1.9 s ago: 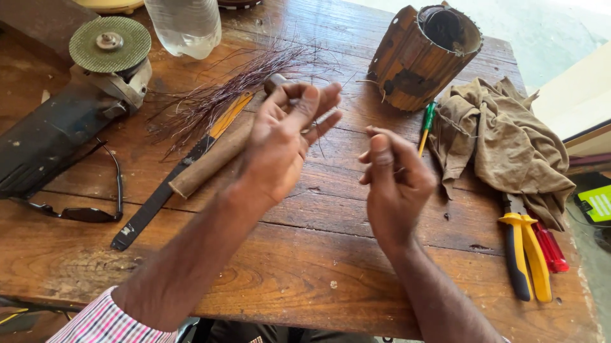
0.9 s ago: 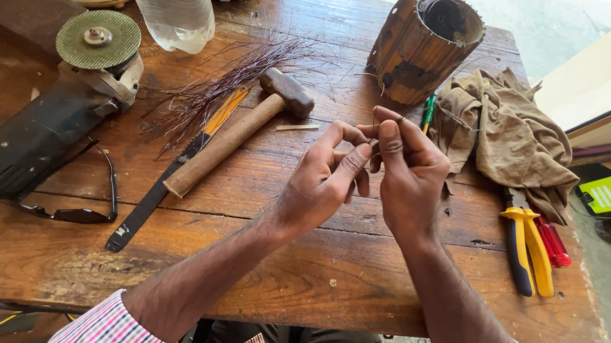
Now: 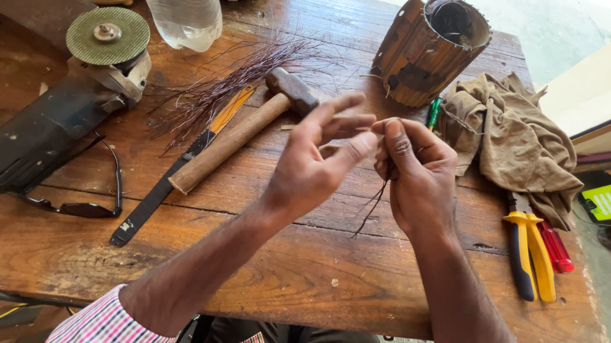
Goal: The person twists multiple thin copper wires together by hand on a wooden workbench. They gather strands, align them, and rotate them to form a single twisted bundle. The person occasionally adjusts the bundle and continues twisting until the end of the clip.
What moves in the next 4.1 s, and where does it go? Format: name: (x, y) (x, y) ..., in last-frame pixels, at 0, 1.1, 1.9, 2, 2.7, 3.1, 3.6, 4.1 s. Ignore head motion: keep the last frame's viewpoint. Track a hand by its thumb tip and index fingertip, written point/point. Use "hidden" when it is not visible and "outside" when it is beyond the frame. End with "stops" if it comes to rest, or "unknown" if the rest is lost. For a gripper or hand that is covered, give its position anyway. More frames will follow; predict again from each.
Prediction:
twisted copper wire bundle: (385, 181) (355, 158) (328, 128) (326, 129) (324, 127) (321, 132) (316, 145) (316, 123)
left hand: (367, 140)/(361, 97) (350, 121)/(367, 110) (314, 91)/(323, 85) (311, 89)/(320, 82) (295, 76)/(302, 70) (298, 77)/(309, 71) (317, 89)/(333, 88) (290, 72)/(301, 66)
right hand: (395, 130)/(379, 127) (349, 158)/(337, 163) (333, 162)/(348, 133) (334, 157)/(344, 136) (352, 151)/(350, 134) (346, 155)/(335, 145) (343, 176)/(328, 166) (348, 158)/(331, 155)

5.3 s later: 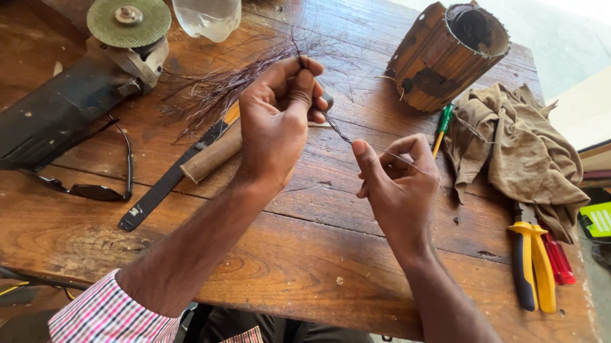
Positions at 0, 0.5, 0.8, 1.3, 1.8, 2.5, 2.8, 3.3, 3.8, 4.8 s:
twisted copper wire bundle: (334, 127) (322, 115) (320, 114) (319, 122) (319, 131) (303, 117) (312, 126) (310, 118) (321, 114) (322, 103)
left hand: (312, 73)/(325, 70) (287, 64)/(298, 57) (292, 70)/(305, 64) (299, 68)/(307, 67) (294, 71)/(303, 69) (279, 71)/(288, 69) (291, 72)/(301, 73) (267, 55)/(276, 54) (273, 62)/(279, 57) (301, 59)/(312, 63)
right hand: (361, 150)/(376, 161) (353, 156)/(361, 150) (346, 150)/(357, 132) (339, 163)/(336, 156) (345, 160)/(337, 157) (333, 164)/(348, 144) (336, 166)/(334, 153) (344, 153)/(347, 140) (356, 150)/(355, 143) (371, 141)/(383, 129)

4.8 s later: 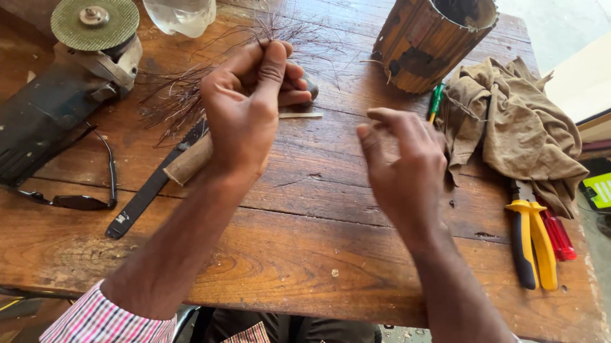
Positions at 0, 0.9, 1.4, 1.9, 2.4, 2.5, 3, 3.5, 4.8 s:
twisted copper wire bundle: (305, 93) (341, 128) (361, 116) (337, 121) (336, 121) (336, 123) (334, 122) (337, 128) (343, 107)
left hand: (279, 49)/(292, 52) (327, 86)/(339, 85) (330, 88)/(342, 90) (316, 80)/(321, 81) (307, 79)/(313, 84) (311, 81)/(315, 83) (303, 80)/(303, 85) (297, 73)/(303, 76) (286, 65)/(293, 79)
right hand: (360, 129)/(373, 115) (353, 152)/(348, 153) (374, 126)/(372, 125) (349, 141)/(349, 127) (343, 146)/(348, 114) (338, 152)/(348, 118) (341, 148)/(347, 124) (350, 156)/(331, 155) (375, 127)/(351, 135)

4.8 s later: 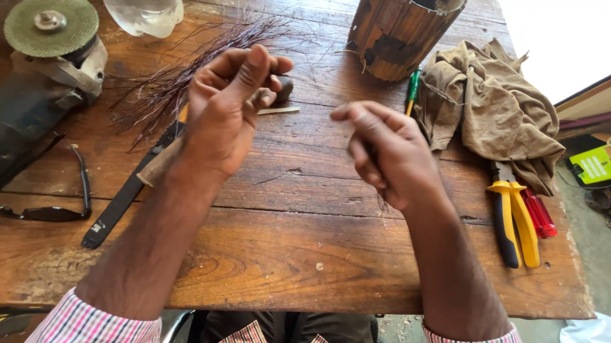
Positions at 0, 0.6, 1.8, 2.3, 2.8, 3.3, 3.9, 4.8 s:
twisted copper wire bundle: (320, 100) (345, 89) (289, 115) (282, 110) (282, 105) (295, 107) (289, 93) (291, 91)
left hand: (256, 60)/(266, 74) (220, 71)/(204, 58) (267, 65)/(273, 68) (237, 41)/(239, 51) (226, 35)/(227, 36) (214, 16)/(200, 18) (201, 57)/(192, 54) (220, 68)/(214, 64)
right hand: (352, 118)/(330, 127) (348, 113)/(342, 116) (303, 149)/(304, 143) (301, 149)/(301, 145) (304, 143)/(294, 151) (319, 134)/(314, 136) stops

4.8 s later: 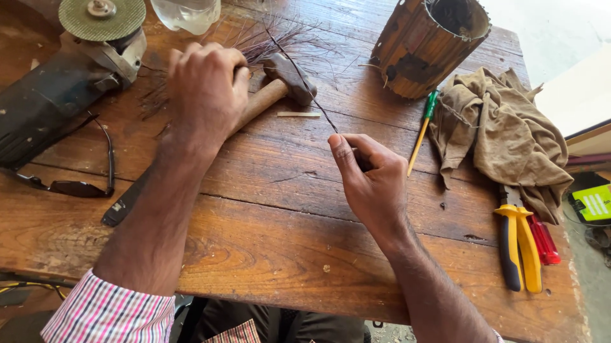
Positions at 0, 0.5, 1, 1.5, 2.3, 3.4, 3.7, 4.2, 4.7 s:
twisted copper wire bundle: (313, 97) (321, 105) (382, 105) (352, 93) (321, 101) (364, 121) (361, 118) (357, 114) (357, 114)
few thin copper wire strands: hidden (215, 11) (354, 146) (344, 163) (338, 156) (334, 140) (325, 142) (361, 187) (364, 184)
left hand: (245, 69)/(240, 65) (212, 15)/(212, 12) (339, 122)/(346, 123) (347, 143)/(355, 133) (342, 126)/(355, 122) (330, 110)/(332, 104) (322, 104)/(322, 91) (370, 177)/(381, 165) (373, 182)/(383, 171)
right hand: (333, 141)/(332, 141) (338, 138)/(335, 139) (380, 122)/(363, 115) (365, 127)/(354, 125) (352, 135)/(340, 141) (367, 128)/(356, 124) (399, 122)/(397, 112) (413, 118)/(440, 73) (400, 120)/(394, 104)

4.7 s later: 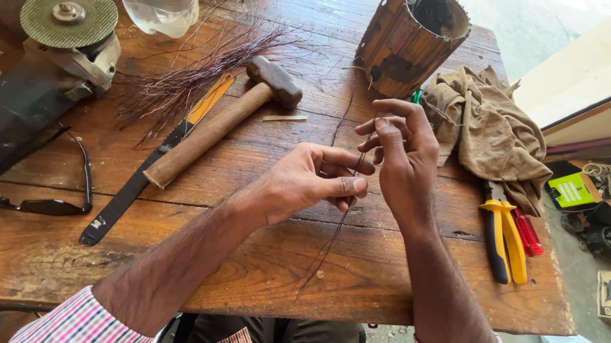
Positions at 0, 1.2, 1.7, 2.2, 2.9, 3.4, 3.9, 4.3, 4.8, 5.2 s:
twisted copper wire bundle: (344, 116) (344, 116) (355, 149) (373, 158) (346, 157) (357, 154) (358, 177) (312, 119) (311, 107) (282, 118)
few thin copper wire strands: (353, 186) (363, 167) (372, 153) hidden hidden hidden hidden hidden hidden hidden
left hand: (362, 183)/(371, 171) (335, 152)/(322, 154) (350, 176)/(337, 171) (354, 145)/(349, 149) (334, 98)/(320, 37) (342, 117)/(342, 72) (336, 114)/(344, 110) (278, 56)/(286, 63) (264, 59)/(272, 60) (234, 33)/(242, 31)
right hand: (386, 121)/(379, 104) (377, 121)/(368, 124) (386, 115)/(377, 116) (388, 116)/(377, 114) (352, 134)/(331, 138) (365, 124)/(345, 123) (347, 133)/(329, 142) (333, 138)/(327, 135) (346, 138)/(329, 137) (339, 144)/(329, 138)

